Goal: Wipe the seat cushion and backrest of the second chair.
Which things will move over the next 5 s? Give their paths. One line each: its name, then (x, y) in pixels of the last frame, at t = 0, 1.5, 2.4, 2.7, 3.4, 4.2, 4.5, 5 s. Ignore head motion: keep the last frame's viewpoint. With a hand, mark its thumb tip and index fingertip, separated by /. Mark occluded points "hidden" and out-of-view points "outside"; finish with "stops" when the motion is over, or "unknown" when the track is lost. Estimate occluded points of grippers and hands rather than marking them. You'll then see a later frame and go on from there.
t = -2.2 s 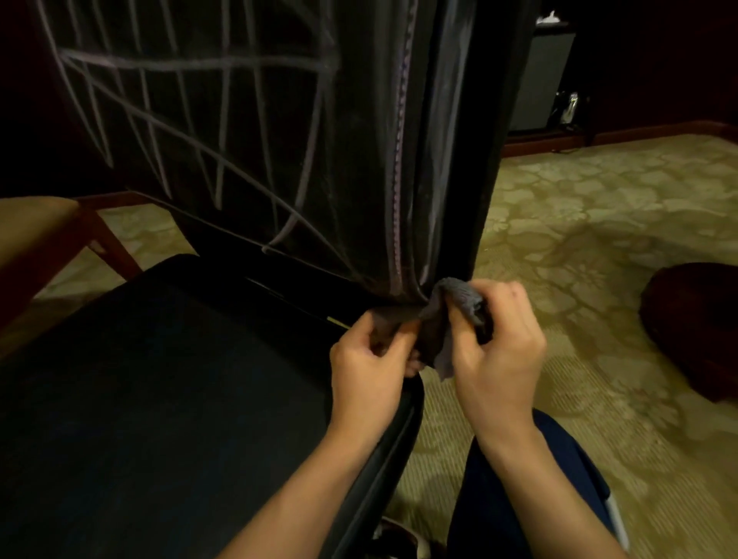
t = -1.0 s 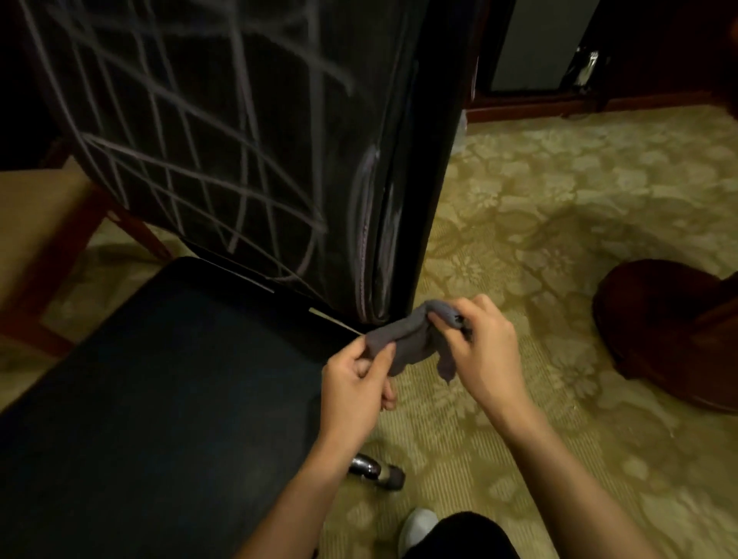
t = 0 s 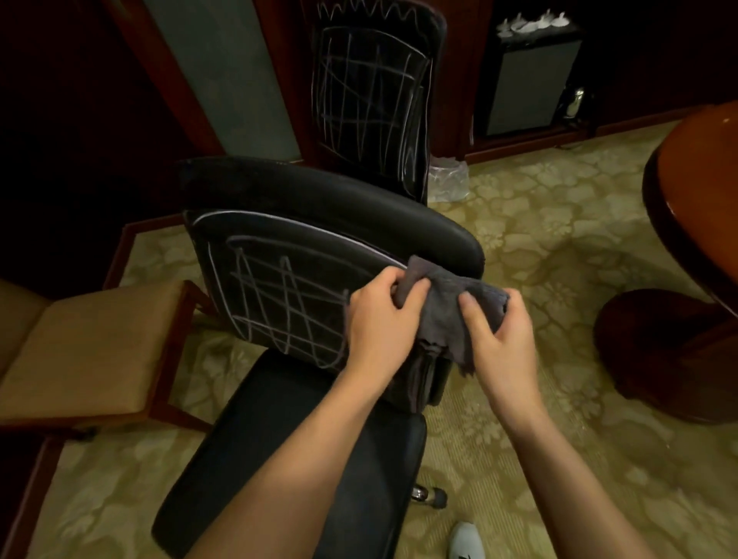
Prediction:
gray cleaning cloth: (445, 309) (303, 241) (249, 231) (363, 265) (279, 237) (355, 257) (244, 235) (191, 241)
left hand: (424, 279)/(420, 289) (275, 206)/(270, 232) (227, 201)/(215, 227) (340, 228)/(331, 240) (256, 209)/(253, 225) (331, 217)/(331, 233) (217, 207)/(220, 222) (166, 215)/(174, 236)
right hand: (466, 294)/(472, 296) (332, 213)/(337, 224) (276, 201)/(288, 208) (389, 232)/(404, 245) (307, 207)/(314, 215) (390, 236)/(384, 249) (273, 202)/(274, 216) (212, 208)/(220, 219)

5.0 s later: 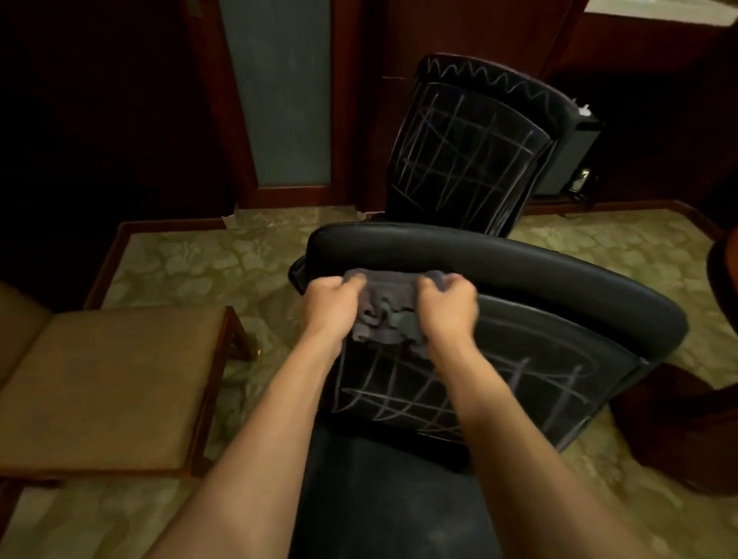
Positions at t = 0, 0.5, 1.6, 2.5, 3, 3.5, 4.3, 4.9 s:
gray cleaning cloth: (389, 307) (494, 317) (637, 375) (369, 288) (384, 262) (399, 260) (389, 346) (403, 344)
left hand: (362, 273)/(364, 297) (454, 276)/(458, 303) (598, 317)/(602, 348) (351, 275)/(350, 287) (359, 247)/(357, 251) (370, 247)/(369, 251) (368, 338)/(367, 338) (376, 341)/(369, 337)
right hand: (425, 276)/(425, 286) (521, 300)/(512, 313) (659, 356)/(649, 380) (388, 269)/(402, 283) (412, 250)/(417, 269) (429, 248)/(434, 263) (411, 343)/(412, 348) (425, 344)/(445, 350)

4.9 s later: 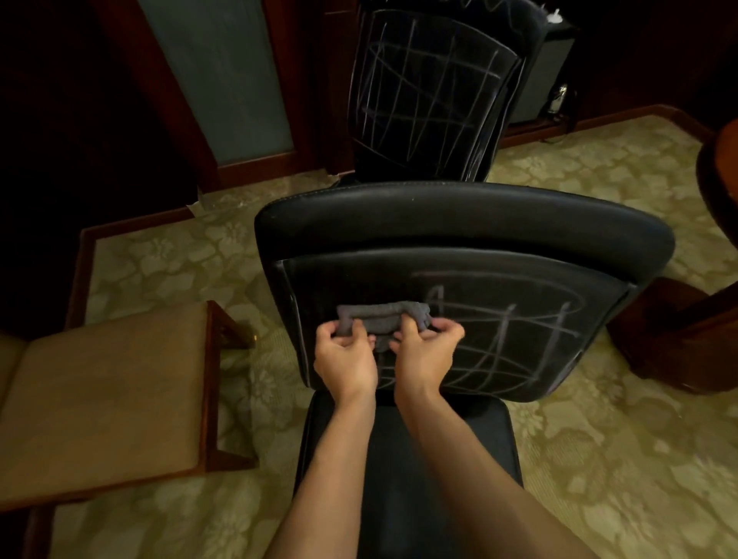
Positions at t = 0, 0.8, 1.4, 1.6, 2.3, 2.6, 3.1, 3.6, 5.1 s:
gray cleaning cloth: (383, 319) (387, 314) (406, 282) (412, 281) (431, 299) (469, 258) (486, 262) (488, 279) (596, 288)
left hand: (355, 320)/(345, 319) (374, 337)/(365, 323) (385, 296)/(380, 279) (387, 299)/(382, 280) (399, 304)/(399, 288) (435, 257)/(436, 248) (446, 261)/(456, 248) (453, 289)/(462, 270) (557, 285)/(577, 270)
right hand: (406, 315)/(428, 318) (397, 332)/(409, 307) (426, 290)/(430, 280) (429, 291)/(438, 273) (456, 303)/(461, 298) (496, 265)/(504, 264) (520, 264)/(524, 253) (507, 298)/(514, 284) (603, 311)/(611, 303)

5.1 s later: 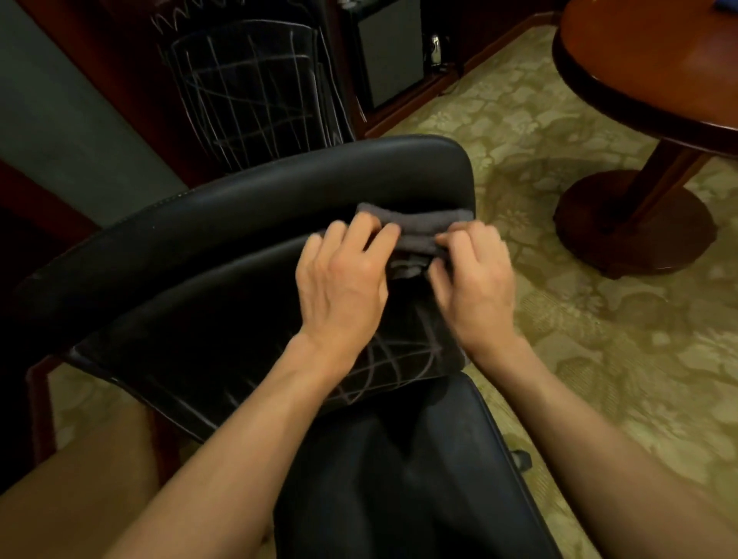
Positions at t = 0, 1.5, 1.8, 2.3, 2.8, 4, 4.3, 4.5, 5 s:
gray cleaning cloth: (415, 236) (412, 298) (412, 338) (352, 319) (317, 308) (215, 350) (205, 376) (128, 348) (131, 385)
left hand: (369, 252)/(383, 226) (382, 319)/(385, 304) (388, 358)/(392, 344) (327, 343)/(327, 328) (293, 333)/(290, 318) (189, 375)/(187, 361) (180, 398)/(177, 383) (104, 375)/(96, 356) (108, 415)/(105, 398)
right hand: (440, 257)/(443, 244) (440, 307)/(445, 304) (438, 344)/(440, 345) (380, 321)/(381, 321) (349, 312)/(348, 308) (245, 349)/(247, 338) (235, 369)/(231, 360) (160, 339)/(154, 326) (168, 381)/(164, 368)

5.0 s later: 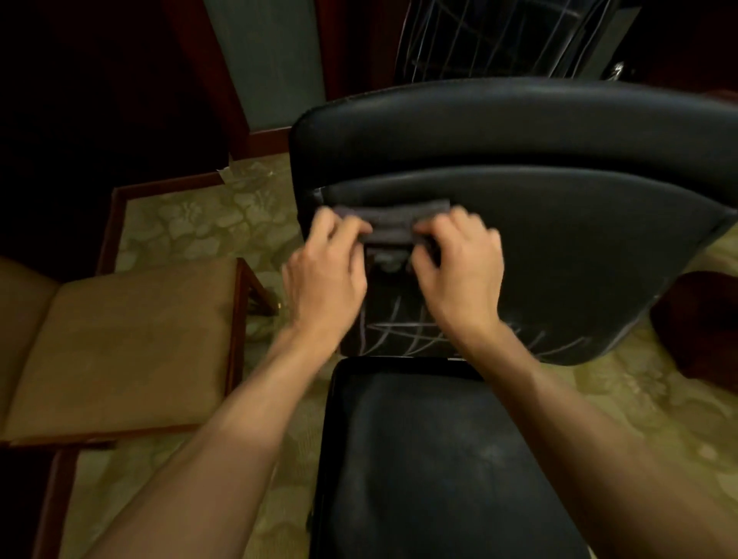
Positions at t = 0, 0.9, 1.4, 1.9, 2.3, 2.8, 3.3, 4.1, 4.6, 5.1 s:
gray cleaning cloth: (389, 231) (352, 278) (354, 264) (357, 314) (368, 345) (373, 298) (378, 320) (375, 348) (398, 346) (427, 333)
left hand: (357, 247)/(361, 231) (327, 298)/(327, 285) (324, 283)/(325, 268) (330, 336)/(331, 324) (345, 361)/(349, 348) (355, 319)/(351, 298) (355, 323)/(354, 314) (356, 363)/(363, 352) (381, 362)/(386, 352) (405, 345)/(413, 336)
right hand: (421, 244)/(422, 231) (377, 283)/(381, 275) (379, 265)/(382, 253) (376, 314)/(382, 305) (390, 351)/(393, 334) (398, 305)/(401, 284) (395, 341)/(394, 321) (389, 349)/(390, 352) (414, 344)/(415, 346) (441, 342)/(442, 337)

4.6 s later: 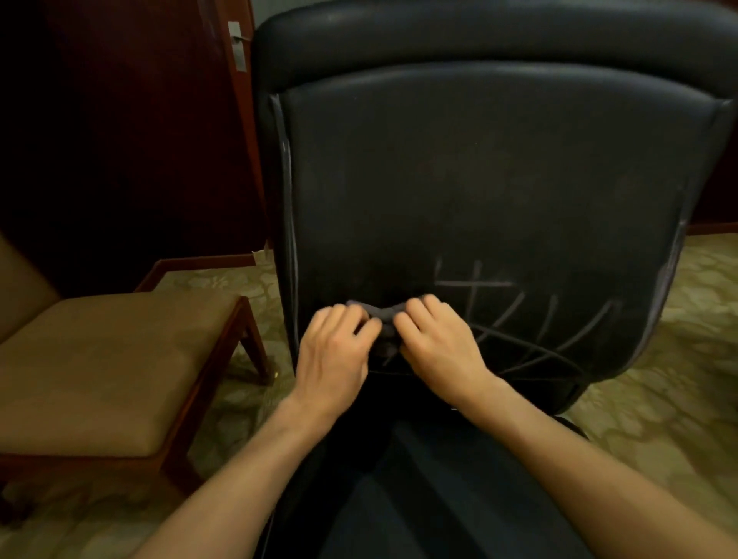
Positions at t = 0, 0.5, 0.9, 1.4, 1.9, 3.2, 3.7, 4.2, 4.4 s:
gray cleaning cloth: (385, 324) (423, 306) (475, 245) (540, 209) (601, 233) (537, 306) (538, 328) (365, 268) (354, 320)
left hand: (361, 338)/(370, 330) (394, 320)/(405, 308) (439, 259)/(454, 246) (502, 218)/(519, 204) (555, 240)/(573, 227) (513, 304)/(511, 300) (506, 329)/(511, 320) (333, 277)/(341, 263) (325, 335)/(333, 323)
right hand: (407, 328)/(408, 326) (440, 319)/(442, 314) (496, 264)/(500, 255) (568, 225)/(574, 210) (626, 253)/(635, 240) (535, 326)/(547, 317) (541, 341)/(552, 331) (386, 279)/(389, 267) (373, 329)/(376, 319)

